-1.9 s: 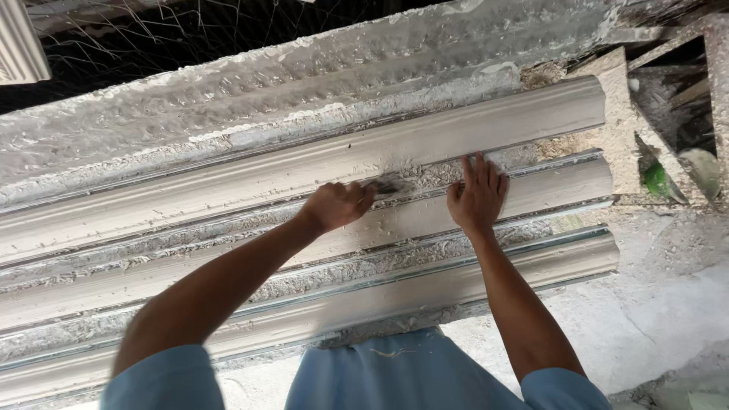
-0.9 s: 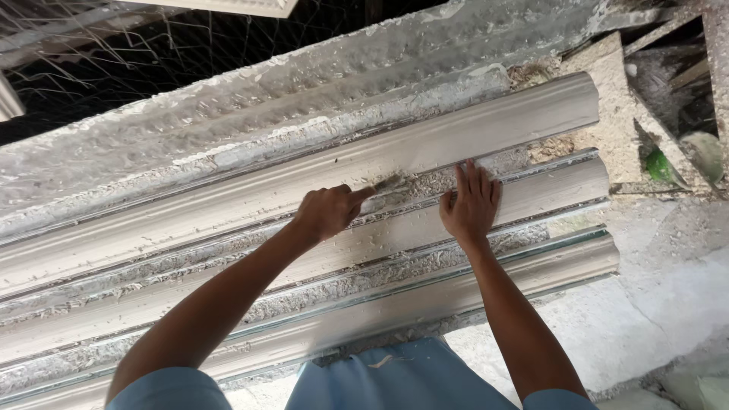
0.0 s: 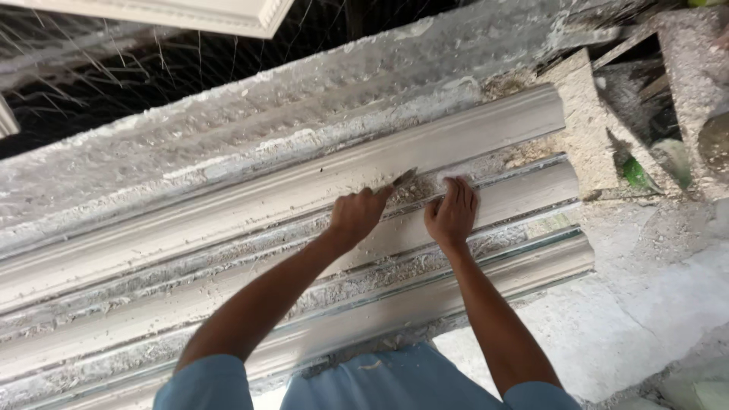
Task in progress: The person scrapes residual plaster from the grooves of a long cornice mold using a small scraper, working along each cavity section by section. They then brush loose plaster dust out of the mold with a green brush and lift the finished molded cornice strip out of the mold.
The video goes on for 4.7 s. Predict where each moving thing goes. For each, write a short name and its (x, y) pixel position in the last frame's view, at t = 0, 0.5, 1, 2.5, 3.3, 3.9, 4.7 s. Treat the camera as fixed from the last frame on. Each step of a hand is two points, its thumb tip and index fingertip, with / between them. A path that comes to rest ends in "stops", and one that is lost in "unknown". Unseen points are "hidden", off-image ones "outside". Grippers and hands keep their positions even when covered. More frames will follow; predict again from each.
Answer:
small scraper with purple-black handle: (393, 184) (303, 197) (250, 238) (189, 403) outside outside outside
left hand: (388, 198)/(396, 186) (293, 217)/(295, 192) (247, 254)/(257, 240) outside/(202, 409) outside outside outside
right hand: (438, 198)/(446, 176) (439, 192)/(442, 179) (438, 219)/(435, 210) (205, 385)/(200, 373) outside outside outside

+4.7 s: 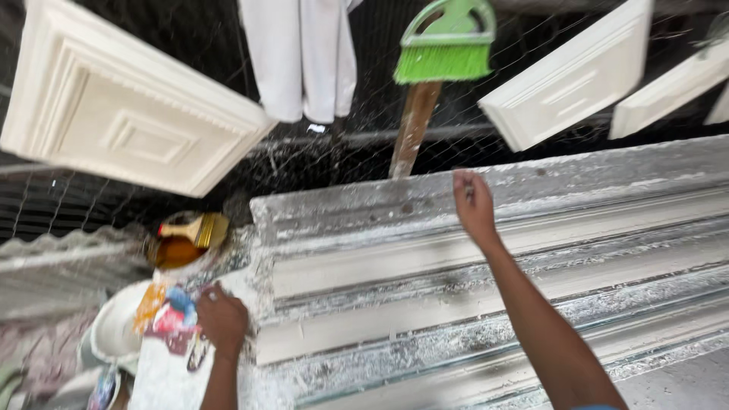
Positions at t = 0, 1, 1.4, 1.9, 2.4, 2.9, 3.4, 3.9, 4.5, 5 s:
green hand brush: (445, 46) (393, 302) (280, 322) (337, 278) (375, 275) (405, 268) (377, 254) (298, 273) (450, 233) (505, 270)
left hand: (230, 294)/(215, 278) (360, 312)/(356, 297) (283, 336)/(284, 354) (338, 286)/(325, 266) (366, 271)/(356, 250) (385, 255)/(372, 240) (378, 242)/(357, 236) (321, 261)/(292, 262) (453, 234)/(434, 216) (498, 268)/(479, 249)
right hand: (457, 181)/(454, 176) (412, 281)/(404, 277) (414, 351)/(410, 337) (475, 352)/(471, 337) (454, 292)/(451, 279) (455, 294)/(455, 279) (453, 296)/(453, 282) (531, 275)/(530, 261) (532, 276)/(530, 262) (535, 263)/(530, 252)

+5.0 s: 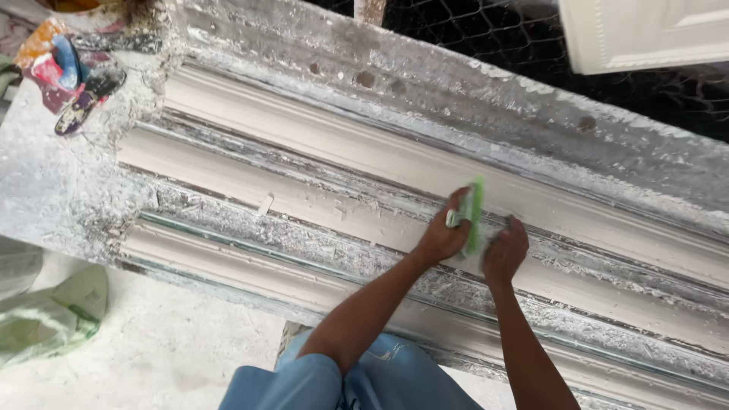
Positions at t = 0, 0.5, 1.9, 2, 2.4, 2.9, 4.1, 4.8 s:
green hand brush: (469, 215) (308, 198) (102, 162) (92, 139) (77, 167) (242, 201) (362, 273) (120, 214)
left hand: (455, 209)/(451, 175) (302, 184)/(284, 153) (103, 147)/(110, 143) (92, 137)/(98, 125) (85, 176)/(81, 161) (234, 196)/(228, 170) (345, 277)/(355, 245) (105, 213)/(113, 198)
right hand: (508, 227)/(516, 213) (474, 237)/(487, 226) (338, 234)/(358, 218) (339, 238)/(360, 223) (356, 264)/(372, 249) (350, 261)/(369, 250) (408, 296)/(424, 278) (324, 319)/(323, 311)

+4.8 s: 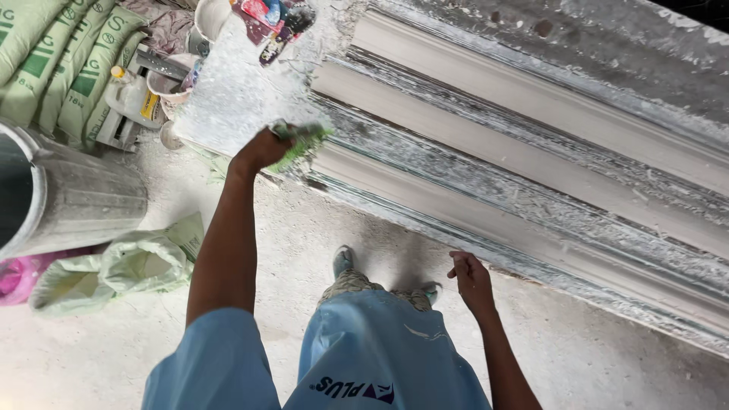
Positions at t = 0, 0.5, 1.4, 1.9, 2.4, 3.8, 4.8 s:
green hand brush: (298, 143) (282, 191) (282, 160) (588, 310) (555, 269) (564, 220) (510, 99)
left hand: (290, 140)/(292, 129) (278, 186)/(287, 167) (280, 165)/(260, 145) (574, 306)/(576, 272) (555, 270)/(544, 236) (553, 225)/(542, 190) (509, 106)/(500, 81)
right hand: (461, 261)/(454, 256) (456, 282)/(451, 275) (530, 312)/(504, 311) (617, 315)/(591, 300) (614, 299)/(580, 303) (636, 253)/(641, 241) (728, 299)/outside

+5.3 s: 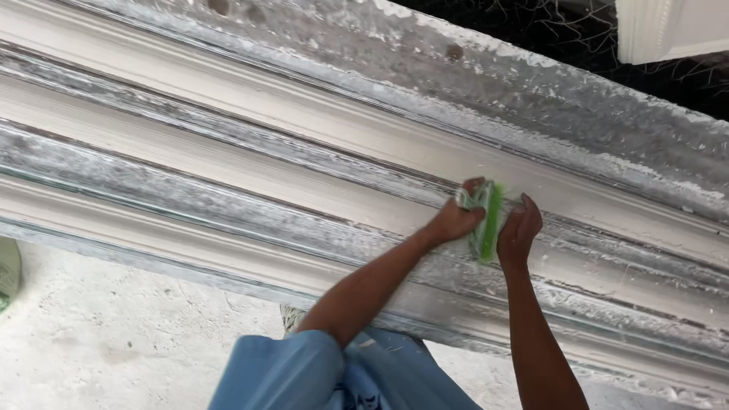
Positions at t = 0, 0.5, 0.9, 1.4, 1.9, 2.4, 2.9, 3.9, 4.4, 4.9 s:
green hand brush: (484, 219) (497, 179) (309, 71) (539, 177) (445, 230) (228, 196) (416, 237) (197, 275) (403, 325) (333, 305)
left hand: (475, 204)/(476, 166) (487, 148)/(479, 116) (312, 70)/(291, 39) (528, 166)/(527, 127) (434, 211)/(427, 182) (250, 198)/(222, 168) (399, 268)/(383, 222) (214, 280)/(178, 264) (383, 333)/(388, 293) (335, 309)/(303, 292)
right hand: (516, 207)/(523, 192) (499, 223)/(518, 206) (496, 224)/(513, 207) (499, 225)/(514, 208) (502, 215)/(512, 201) (522, 260)/(535, 244) (525, 264)/(540, 246) (502, 386)/(478, 383) (494, 362)/(491, 351) (503, 382)/(486, 368)

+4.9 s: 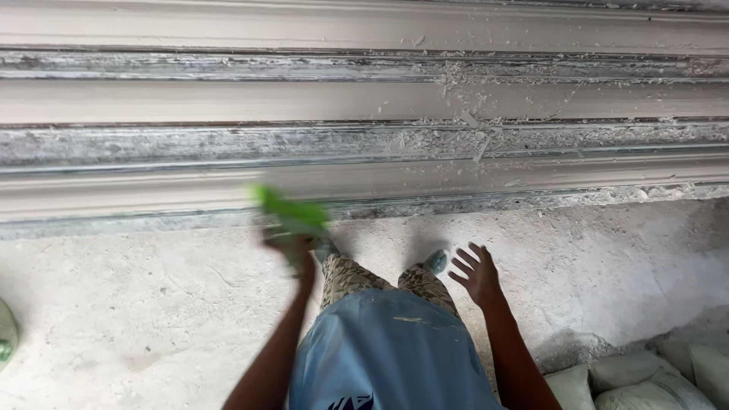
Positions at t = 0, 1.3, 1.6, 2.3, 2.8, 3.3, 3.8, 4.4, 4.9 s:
green hand brush: (289, 219) (350, 180) (528, 183) (484, 158) (307, 141) (400, 92) (532, 117) (521, 95) (275, 50)
left hand: (292, 220)/(255, 215) (357, 185)/(320, 166) (521, 175)/(502, 147) (476, 154)/(465, 127) (319, 143)/(282, 124) (382, 109)/(357, 85) (514, 113)/(507, 74) (514, 84)/(489, 54) (276, 33)/(241, 10)
right hand: (483, 243)/(468, 240) (563, 213)/(555, 220) (542, 191)/(533, 190) (536, 147)/(535, 135) (545, 136)/(555, 117) (548, 139)/(560, 119) (548, 141)/(561, 120) (550, 140)/(564, 117) (566, 83)/(575, 65)

